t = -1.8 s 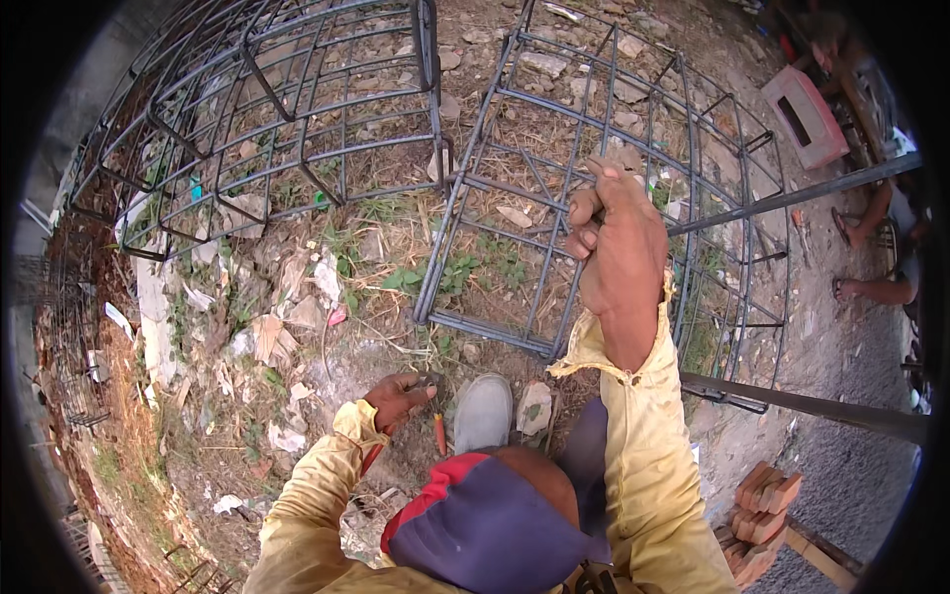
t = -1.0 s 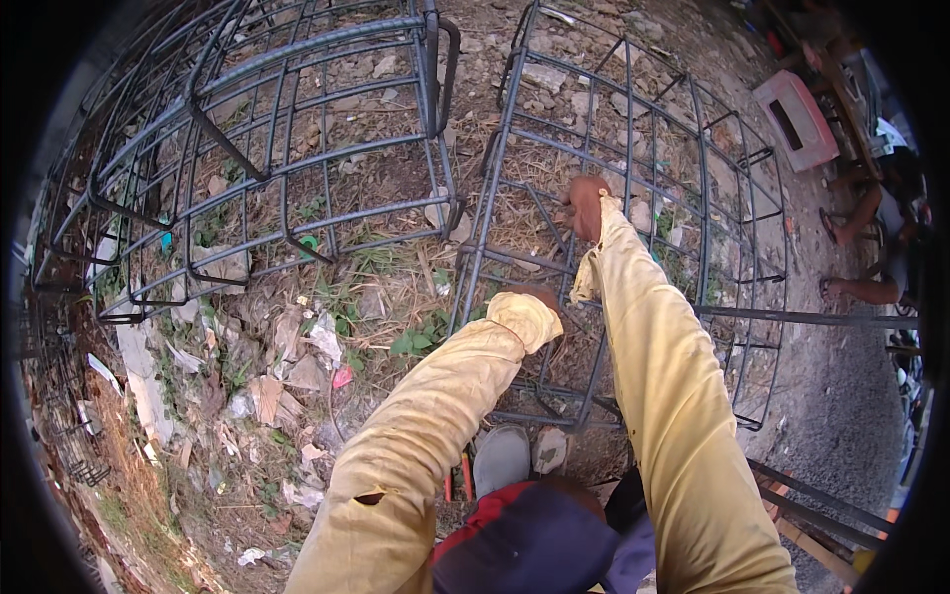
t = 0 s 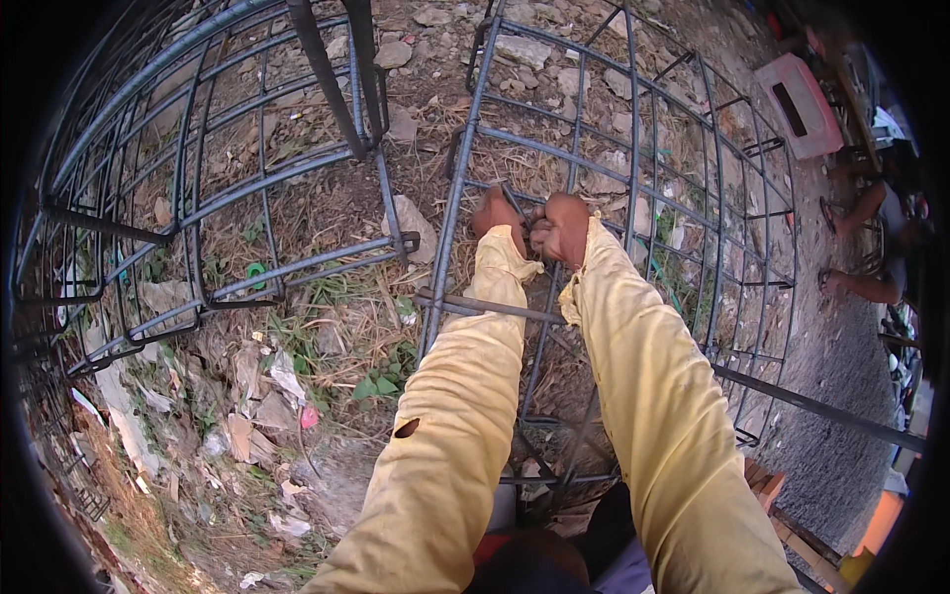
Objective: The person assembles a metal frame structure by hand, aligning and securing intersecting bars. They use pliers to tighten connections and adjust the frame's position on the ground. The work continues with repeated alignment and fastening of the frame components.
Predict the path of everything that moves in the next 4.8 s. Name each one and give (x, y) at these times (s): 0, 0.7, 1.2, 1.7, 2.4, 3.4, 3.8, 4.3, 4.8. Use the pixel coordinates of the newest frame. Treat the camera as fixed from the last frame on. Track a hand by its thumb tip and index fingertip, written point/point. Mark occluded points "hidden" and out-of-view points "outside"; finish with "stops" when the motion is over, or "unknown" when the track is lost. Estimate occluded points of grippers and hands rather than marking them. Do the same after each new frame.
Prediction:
left hand: (492, 187)/(508, 202) (483, 184)/(503, 196) (511, 153)/(498, 191) (512, 198)/(509, 200) (493, 221)/(490, 228) (485, 202)/(481, 201) (466, 177)/(485, 188) (459, 164)/(494, 176) (458, 168)/(484, 180)
right hand: (533, 211)/(529, 216) (505, 223)/(523, 217) (509, 210)/(519, 214) (529, 226)/(528, 220) (526, 217)/(527, 214) (525, 226)/(517, 212) (515, 217)/(513, 211) (514, 211)/(517, 211) (501, 207)/(509, 206)

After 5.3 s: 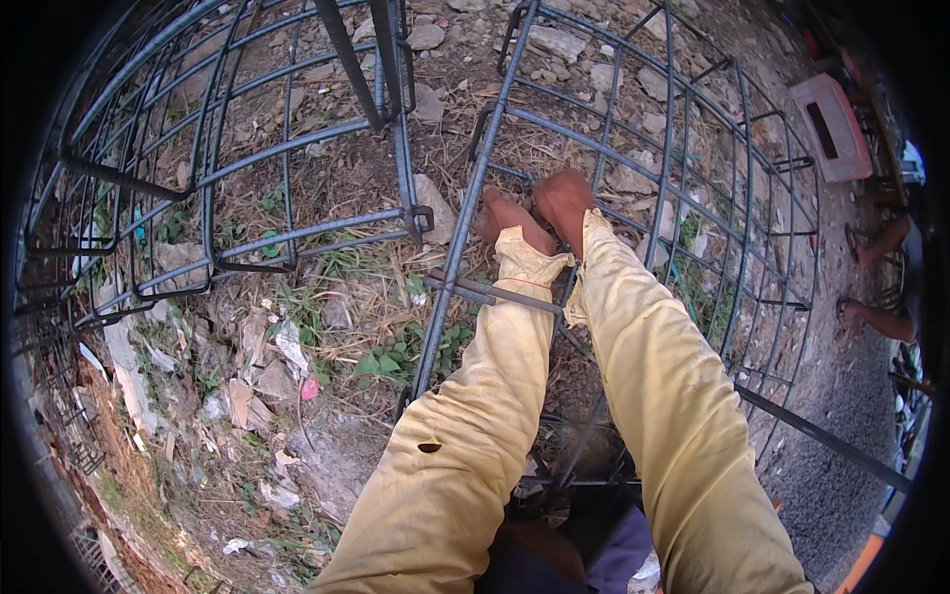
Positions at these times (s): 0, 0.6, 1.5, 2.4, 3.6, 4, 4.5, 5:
orange-handled pliers: hidden hidden hidden hidden hidden hidden (424, 518) (429, 455)
long bent rebar rod: (805, 426) (810, 434) (812, 422) (833, 430) (859, 441) (847, 403) (822, 375) hidden
left hand: (494, 186)/(504, 188) (524, 158)/(528, 161) (528, 180)/(526, 181) (521, 171)/(537, 176) (499, 169)/(541, 174) (500, 195)/(515, 189) (587, 422)/(582, 397) (451, 467)/(418, 460)
right hand: (540, 200)/(546, 201) (553, 197)/(560, 199) (561, 184)/(557, 198) (551, 200)/(556, 198) (560, 199)/(564, 194) (566, 184)/(576, 177) (521, 164)/(527, 152) (536, 202)/(524, 188)

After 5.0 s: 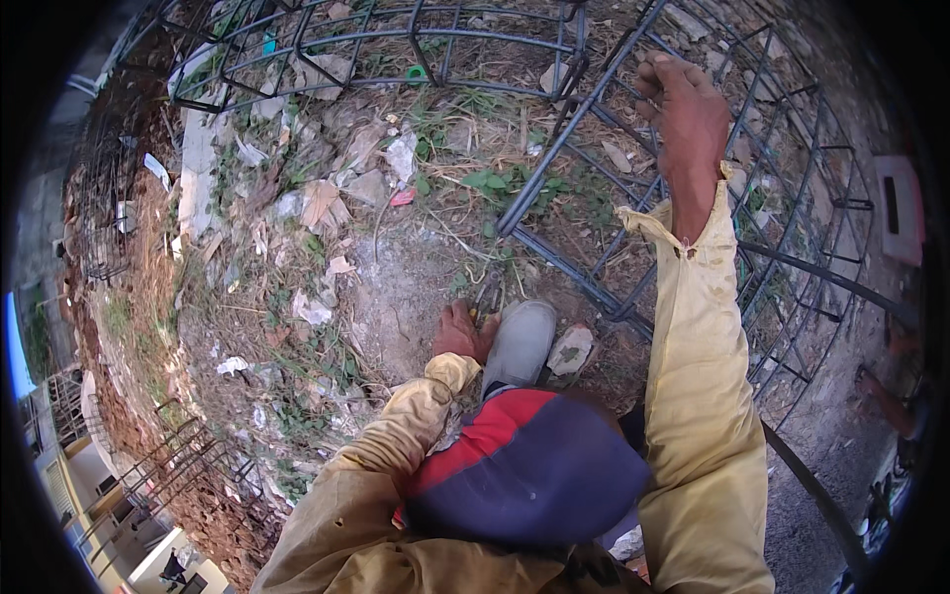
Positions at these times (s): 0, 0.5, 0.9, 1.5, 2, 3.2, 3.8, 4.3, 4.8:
orange-handled pliers: (481, 301) (441, 340) (359, 380) (523, 340) (596, 157) (669, 116) (686, 122) (661, 136) (663, 137)
left hand: (497, 320)/(465, 308) (460, 360)/(432, 341) (361, 355)/(374, 352) outside outside outside outside outside outside
right hand: (664, 62)/(655, 61) (497, 291)/(507, 278) (369, 444)/(399, 398) (528, 391)/(523, 358) (597, 226)/(604, 195) (652, 135)/(668, 142) (663, 144)/(677, 151) (652, 144)/(654, 149) (637, 137)/(638, 151)

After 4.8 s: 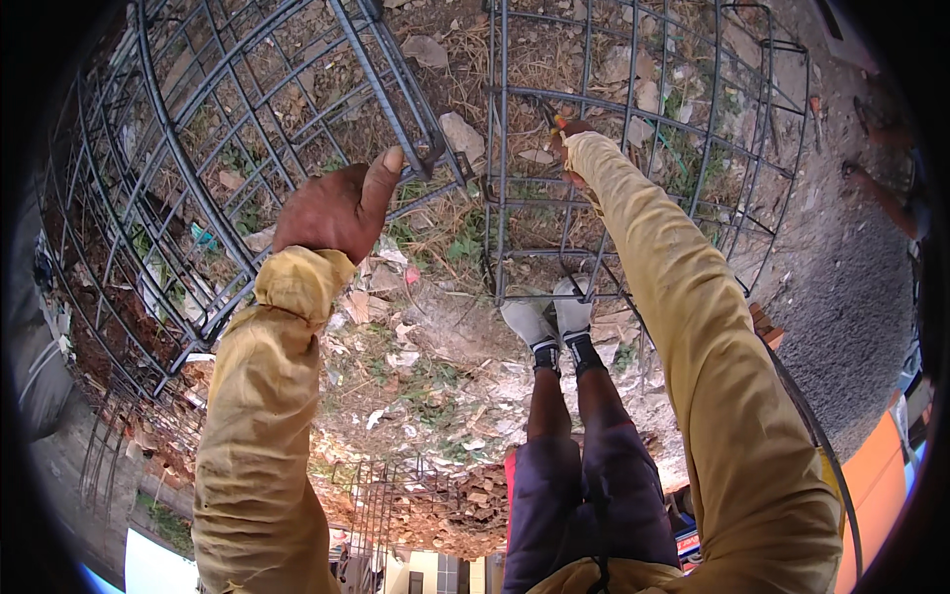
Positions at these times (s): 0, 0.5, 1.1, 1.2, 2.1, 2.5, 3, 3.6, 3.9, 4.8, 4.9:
orange-handled pliers: (561, 126) (562, 124) (561, 131) (561, 128) (552, 129) (551, 152) (551, 148) (562, 146) (553, 138) (530, 145) (527, 142)
left hand: (394, 151)/(363, 205) (389, 154)/(363, 205) (392, 153)/(366, 203) (394, 153)/(367, 202) (387, 177)/(361, 211) (395, 194)/(367, 217) (397, 199)/(376, 226) (403, 202)/(378, 230) (400, 201)/(377, 229) (372, 198)/(366, 226) (370, 197)/(363, 225)
right hand: (540, 142)/(547, 145) (554, 131)/(574, 127) (550, 129)/(556, 150) (544, 132)/(552, 153) (552, 120)/(539, 137) (551, 128)/(548, 158) (536, 142)/(541, 150) (555, 129)/(559, 162) (566, 127)/(534, 145) (529, 124)/(510, 142) (524, 127)/(511, 149)

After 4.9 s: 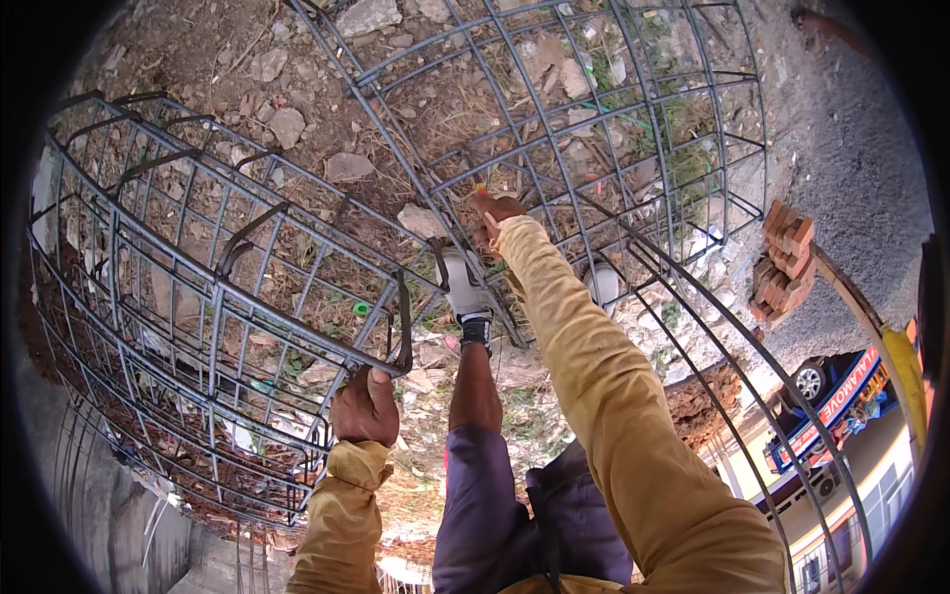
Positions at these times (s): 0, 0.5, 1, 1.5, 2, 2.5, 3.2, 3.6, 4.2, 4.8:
orange-handled pliers: (484, 202) (485, 177) (511, 293) (579, 349) (571, 373) (564, 317) (534, 280) (521, 286) (524, 298) (527, 300)
long bent rebar rod: (754, 342) (754, 342) (754, 342) (754, 342) (754, 342) (754, 342) (754, 342) (754, 342) (696, 266) (685, 256)
thin tie wire: hidden hidden hidden hidden (534, 320) (571, 405) (522, 356) hidden hidden hidden
left hand: (378, 369)/(386, 376) (377, 366)/(380, 371) (511, 438)/(483, 415) (516, 184)/(505, 185) (533, 253)/(544, 249) (575, 403)/(580, 401) (544, 289)/(531, 272) (556, 199)/(542, 190) (576, 184)/(576, 175) (572, 179)/(574, 171)
right hand: (473, 191)/(474, 215) (487, 200)/(468, 214) (545, 336)/(525, 355) (573, 400)/(574, 392) (585, 390)/(583, 384) (579, 356)/(573, 341) (558, 257)/(548, 249) (552, 230)/(553, 220) (561, 227)/(558, 221) (566, 221)/(567, 217)

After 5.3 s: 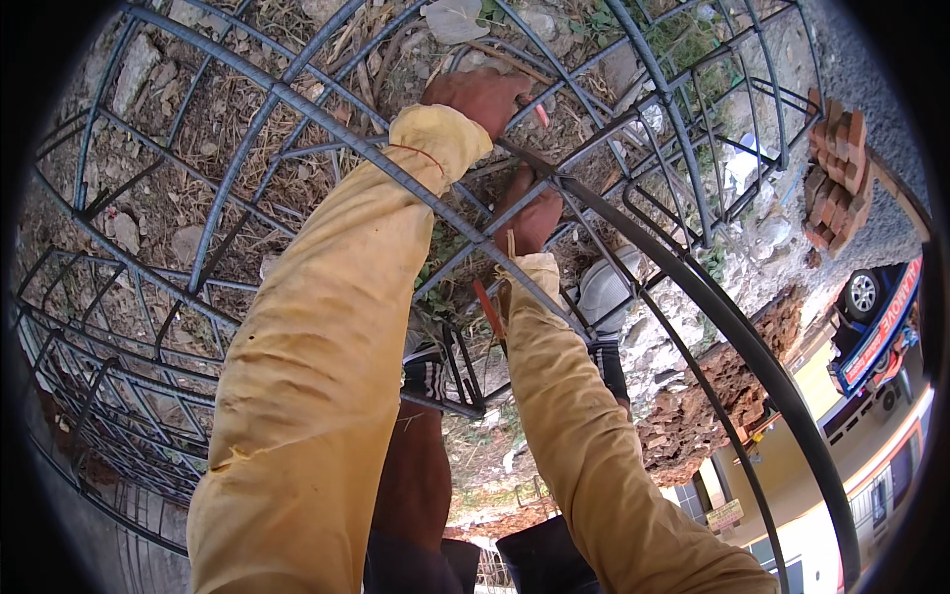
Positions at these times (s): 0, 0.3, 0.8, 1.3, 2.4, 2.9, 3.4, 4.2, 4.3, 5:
orange-handled pliers: (490, 312) (487, 310) (482, 314) (482, 314) (484, 302) (483, 304) (481, 258) (496, 274) hidden hidden
long bent rebar rod: (705, 297) (710, 294) (704, 279) (705, 275) (737, 237) (773, 219) (810, 145) (805, 157) (804, 157) (712, 88)
left hand: (509, 111)/(522, 90) (510, 99)/(510, 88) (484, 119)/(474, 110) (469, 141)/(470, 116) (481, 157)/(497, 96) (483, 134)/(491, 123) (473, 126)/(475, 110) (475, 130)/(500, 106) (476, 133)/(494, 108) (474, 126)/(478, 108)
right hand: (522, 177)/(528, 167) (519, 173)/(528, 166) (507, 158)/(510, 154) (502, 158)/(502, 152) (504, 156)/(508, 150) (505, 137)/(499, 149) (497, 138)/(498, 146) (518, 130)/(520, 121) (520, 127)/(507, 126) (455, 254)/(467, 205)

